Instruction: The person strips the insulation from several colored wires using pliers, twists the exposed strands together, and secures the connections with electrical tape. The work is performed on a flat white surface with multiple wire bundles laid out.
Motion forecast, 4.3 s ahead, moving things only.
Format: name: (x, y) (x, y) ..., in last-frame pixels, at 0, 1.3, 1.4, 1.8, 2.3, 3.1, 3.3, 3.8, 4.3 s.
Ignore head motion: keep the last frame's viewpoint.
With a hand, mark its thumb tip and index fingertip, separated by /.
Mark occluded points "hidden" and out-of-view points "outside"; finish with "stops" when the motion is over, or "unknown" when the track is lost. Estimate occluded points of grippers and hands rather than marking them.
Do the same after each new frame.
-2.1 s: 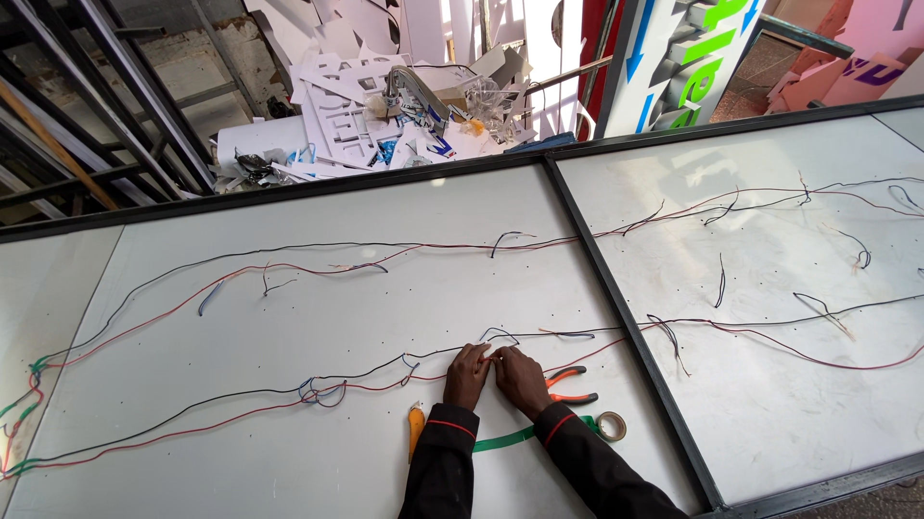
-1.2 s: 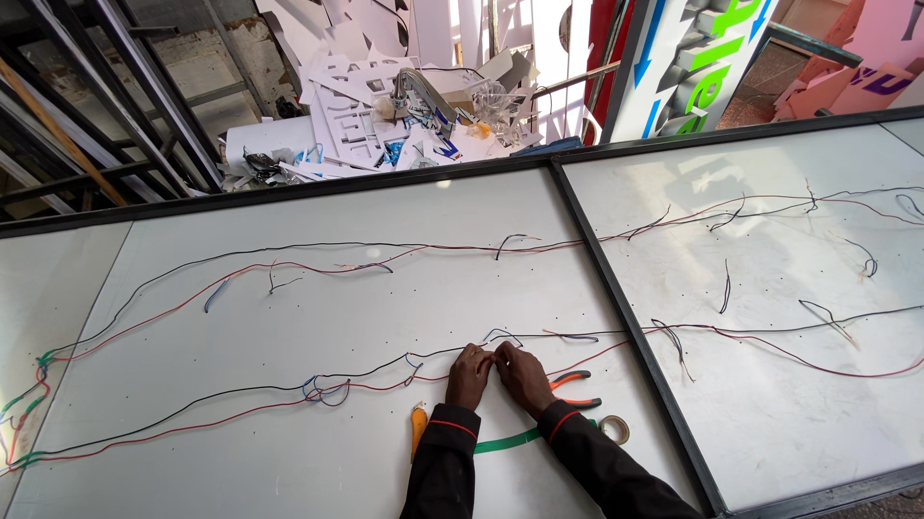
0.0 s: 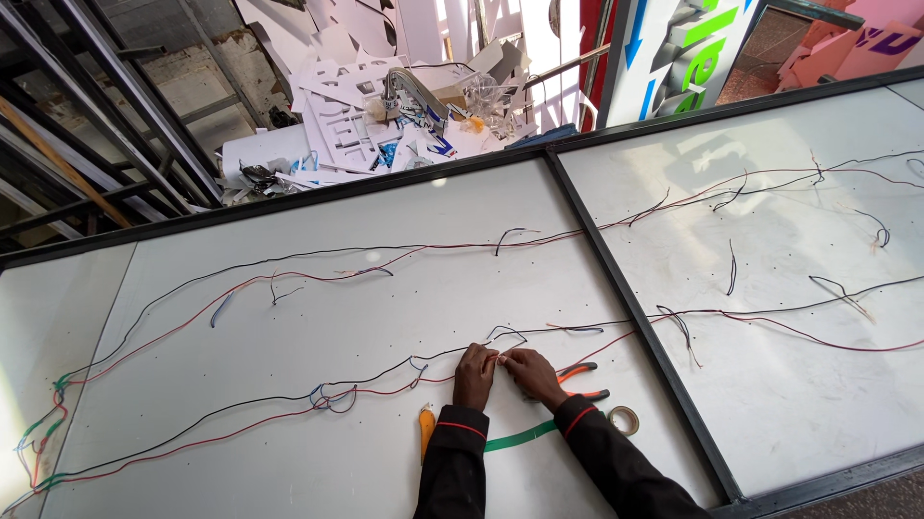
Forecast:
left hand: (502, 353)/(505, 351) (499, 365)/(495, 363) (492, 362)/(483, 359) (485, 355)/(489, 350) (496, 339)/(502, 337) (502, 343)/(498, 349) (507, 347)/(497, 351) (505, 347)/(491, 341) (493, 344)/(487, 343)
right hand: (492, 356)/(495, 368) (501, 358)/(509, 371) (499, 358)/(511, 368) (489, 353)/(494, 352) (503, 341)/(501, 348) stops

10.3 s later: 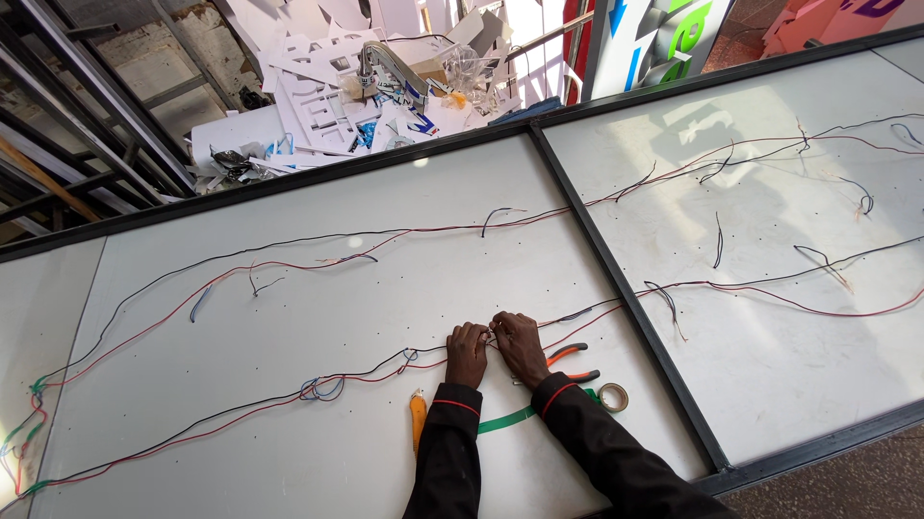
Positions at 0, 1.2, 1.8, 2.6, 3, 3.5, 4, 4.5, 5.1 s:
long black wire: (491, 330) (495, 335) (483, 346) (508, 342) (497, 348) (513, 337) (491, 339) (511, 321) (513, 334)

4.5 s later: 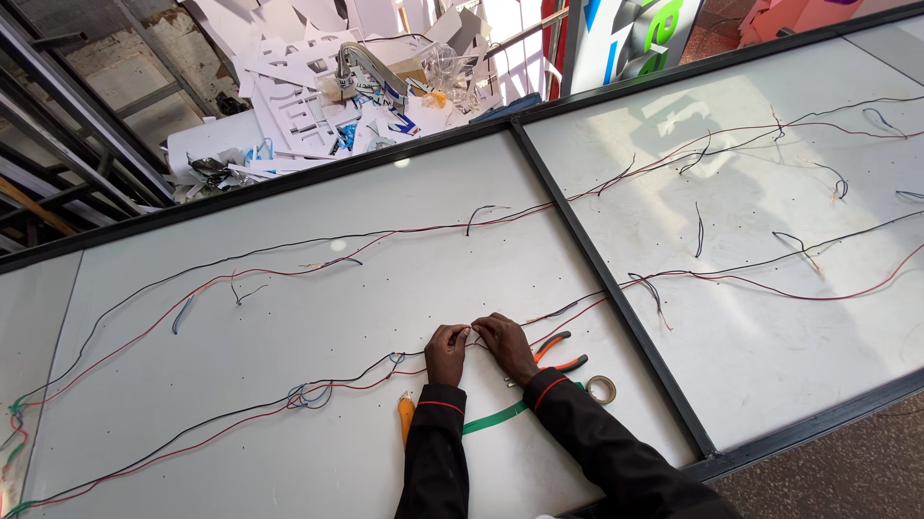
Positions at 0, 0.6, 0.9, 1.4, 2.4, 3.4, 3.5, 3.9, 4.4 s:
orange-handled pliers: (547, 359) (547, 359) (547, 359) (547, 359) (561, 352) (575, 329) (577, 333) (609, 366) (687, 364)
long red wire: (475, 346) (475, 346) (475, 346) (475, 346) (511, 339) (558, 316) stops
long black wire: (472, 327) (473, 328) (470, 328) (523, 318) stops
left hand: (473, 323)/(474, 324) (471, 322)/(475, 325) (470, 325)/(473, 326) (455, 329)/(461, 321) (515, 341)/(518, 336) (528, 315)/(541, 310) (527, 315)/(539, 310) (531, 316)/(547, 308) (538, 319)/(550, 313)
right hand: (466, 323)/(463, 323) (475, 336)/(464, 317) (467, 333)/(466, 335) (499, 330)/(497, 329) (564, 362)/(563, 358) (561, 349)/(567, 360) (564, 352)/(568, 363) (579, 378)/(594, 384) (654, 338)/(662, 359)

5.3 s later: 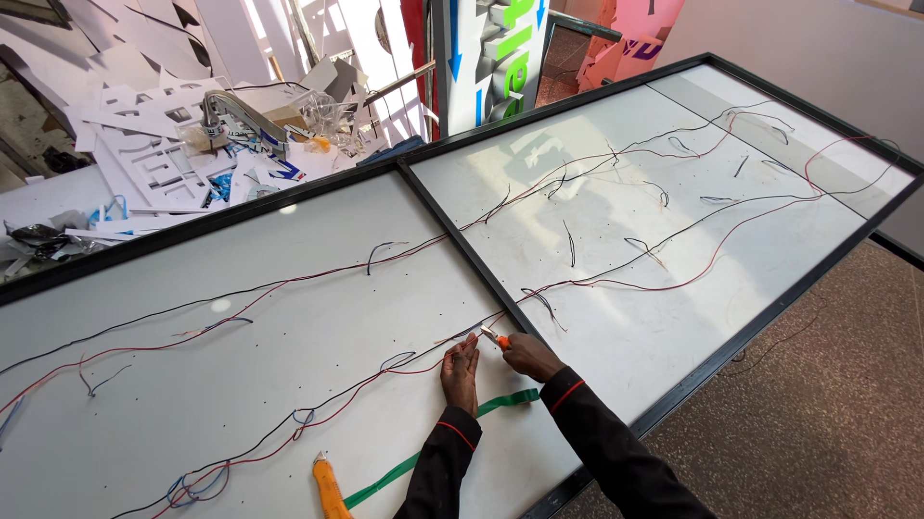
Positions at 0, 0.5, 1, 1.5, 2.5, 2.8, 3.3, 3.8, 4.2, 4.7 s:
orange-handled pliers: (502, 342) (497, 345) (483, 340) (482, 347) (481, 342) (477, 345) (486, 344) (487, 342) (481, 329) (499, 340)
left hand: (456, 340)/(465, 335) (456, 339)/(465, 331) (455, 333)/(460, 327) (457, 330)/(463, 326) (428, 339)/(448, 331) (427, 344)/(450, 334) (432, 341)/(448, 332) (422, 347)/(444, 339) (422, 343)/(441, 337) (477, 363)/(493, 358)
right hand: (499, 355)/(504, 357) (493, 363)/(495, 369) (479, 362)/(478, 363) (484, 370)/(482, 375) (465, 361)/(482, 358) (460, 361)/(479, 362) (464, 358)/(488, 357) (481, 351)/(492, 353) (482, 343)/(493, 344) (506, 362)/(511, 350)

